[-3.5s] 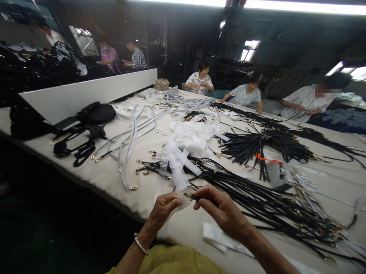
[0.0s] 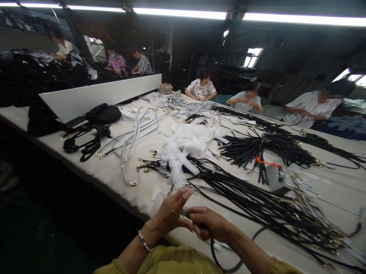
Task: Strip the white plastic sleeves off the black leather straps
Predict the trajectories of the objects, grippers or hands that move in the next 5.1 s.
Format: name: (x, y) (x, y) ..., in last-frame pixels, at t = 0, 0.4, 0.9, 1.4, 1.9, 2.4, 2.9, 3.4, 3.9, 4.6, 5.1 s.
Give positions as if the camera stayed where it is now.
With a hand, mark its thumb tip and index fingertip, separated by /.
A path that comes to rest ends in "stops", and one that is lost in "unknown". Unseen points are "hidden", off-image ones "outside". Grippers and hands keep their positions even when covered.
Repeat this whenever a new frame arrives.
black leather strap with gold clasps: (197, 223) (190, 205) (188, 209) (185, 202) (179, 206) (180, 209) (182, 210) (183, 214) (183, 216) (172, 228) (172, 221)
translucent white plastic sleeve: (184, 212) (183, 204) (183, 208) (177, 196) (173, 197) (173, 201) (176, 203) (178, 210) (175, 211) (162, 216) (165, 220)
left hand: (195, 235)/(193, 191) (182, 207)/(181, 214) (182, 215)/(182, 217) (182, 206)/(179, 198) (172, 198)/(171, 202) (177, 201)/(173, 201) (174, 201)/(176, 205) (174, 212)/(177, 214) (173, 216)/(171, 221) (159, 219)/(162, 220) (166, 222)/(166, 230)
right hand: (189, 215)/(186, 219) (194, 207)/(189, 207) (191, 216)/(185, 213) (188, 206)/(182, 204) (181, 216)/(172, 208) (185, 219)/(174, 212) (187, 220)/(177, 210) (184, 221)/(178, 209) (180, 217)/(178, 215) (177, 246)/(170, 234) (176, 230)/(173, 230)

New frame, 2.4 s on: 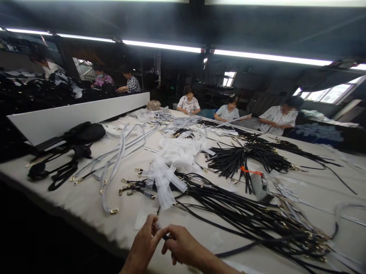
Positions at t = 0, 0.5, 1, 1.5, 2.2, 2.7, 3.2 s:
black leather strap with gold clasps: (166, 237) (168, 237) (169, 242) (168, 244) (155, 263) (155, 254) (161, 250)
translucent white plastic sleeve: (158, 227) (161, 229) (164, 238) (159, 240) (145, 249) (147, 254) (159, 253)
left hand: (162, 227)/(158, 228) (159, 227)/(162, 232) (159, 242)/(163, 243) (156, 247)/(154, 254) (141, 253)/(144, 255) (147, 256)/(147, 267) (153, 259)/(156, 266)
right hand: (171, 248)/(158, 241) (173, 249)/(163, 238) (170, 251)/(164, 236) (164, 246)/(163, 245) outside/(153, 272) (158, 264)/(156, 265) (164, 248)/(166, 251)

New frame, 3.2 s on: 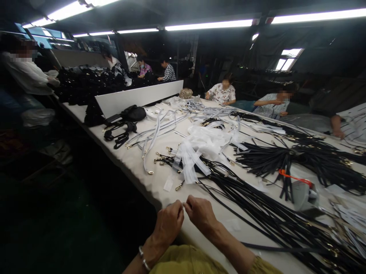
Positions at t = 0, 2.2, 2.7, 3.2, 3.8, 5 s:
black leather strap with gold clasps: (184, 205) (140, 171) (153, 153) (185, 149) (193, 158) hidden
translucent white plastic sleeve: (182, 206) hidden hidden (162, 177) (193, 157) hidden
right hand: (186, 205)/(187, 208) (151, 157)/(154, 156) (161, 120)/(161, 123) (212, 108)/(214, 111) (196, 125)/(198, 125) (198, 183)/(194, 180)

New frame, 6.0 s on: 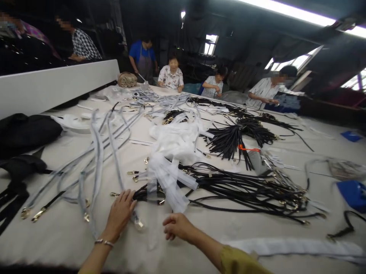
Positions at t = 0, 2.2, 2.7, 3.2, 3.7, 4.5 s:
black leather strap with gold clasps: (116, 161) (100, 186) stops
translucent white plastic sleeve: (116, 161) (100, 186) stops
translucent white plastic sleeve: hidden outside hidden outside (217, 263) (226, 265)

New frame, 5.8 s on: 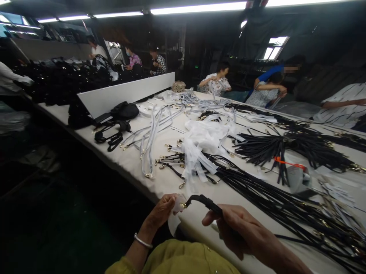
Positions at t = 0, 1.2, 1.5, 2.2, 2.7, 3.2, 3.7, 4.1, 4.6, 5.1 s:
black leather strap with gold clasps: (206, 202) (205, 212) (213, 203) (216, 178) (247, 187) (266, 181) (262, 172) (262, 171) (256, 168) (256, 172)
translucent white plastic sleeve: (176, 213) (175, 224) (184, 222) (207, 195) (232, 195) (263, 188) (264, 176) (258, 176) (257, 182) (255, 185)
thread snips with orange ribbon: (290, 164) (290, 164) (290, 164) (290, 164) (290, 164) (290, 164) (288, 160) (295, 147) (266, 210) (266, 213)
left hand: (175, 197)/(181, 209) (180, 213)/(183, 214) (191, 213)/(194, 214) (217, 191)/(217, 193) (247, 196)/(240, 191) (274, 184)/(262, 184) (270, 171)/(258, 175) (263, 167)/(256, 168) (260, 170)/(253, 170) (258, 172)/(252, 172)
right hand: (221, 207)/(205, 223) (221, 214)/(222, 224) (228, 203)/(225, 209) (220, 183)/(219, 184) (249, 178)/(248, 185) (321, 179)/(315, 182) (298, 162)/(297, 161) (303, 147)/(300, 150) (258, 188)/(255, 187) (266, 211)/(268, 216)

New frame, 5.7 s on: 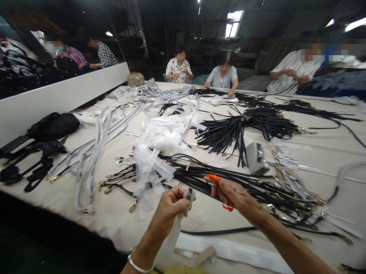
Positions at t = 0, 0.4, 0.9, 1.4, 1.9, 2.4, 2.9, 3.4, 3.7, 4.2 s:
black leather strap with gold clasps: (189, 195) (180, 203) (180, 207) (181, 205) (181, 217) (177, 231) (176, 229) (177, 229) (177, 227) (178, 217)
translucent white plastic sleeve: (175, 230) (157, 239) (154, 237) (155, 235) (158, 241) (157, 242) (158, 239) (160, 235) (160, 234) (162, 227)
thread snips with orange ribbon: (217, 184) (204, 200) (199, 210) (199, 209) (202, 211) (201, 215) (198, 217) (197, 218) (197, 216) (224, 201)
left hand: (193, 201)/(188, 201) (183, 210)/(180, 209) (179, 215)/(174, 211) (180, 214)/(176, 211) (180, 217)/(179, 214) (177, 225)/(177, 222) (173, 220)/(177, 221) (175, 223)/(176, 223) (176, 222)/(177, 222) (176, 216)/(174, 217)
right hand: (218, 182)/(212, 195) (199, 206)/(201, 203) (192, 215)/(193, 207) (192, 215)/(193, 209) (194, 216)/(197, 211) (196, 225)/(199, 218) (194, 226)/(196, 217) (192, 227)/(193, 219) (191, 223)/(194, 220) (218, 203)/(217, 200)

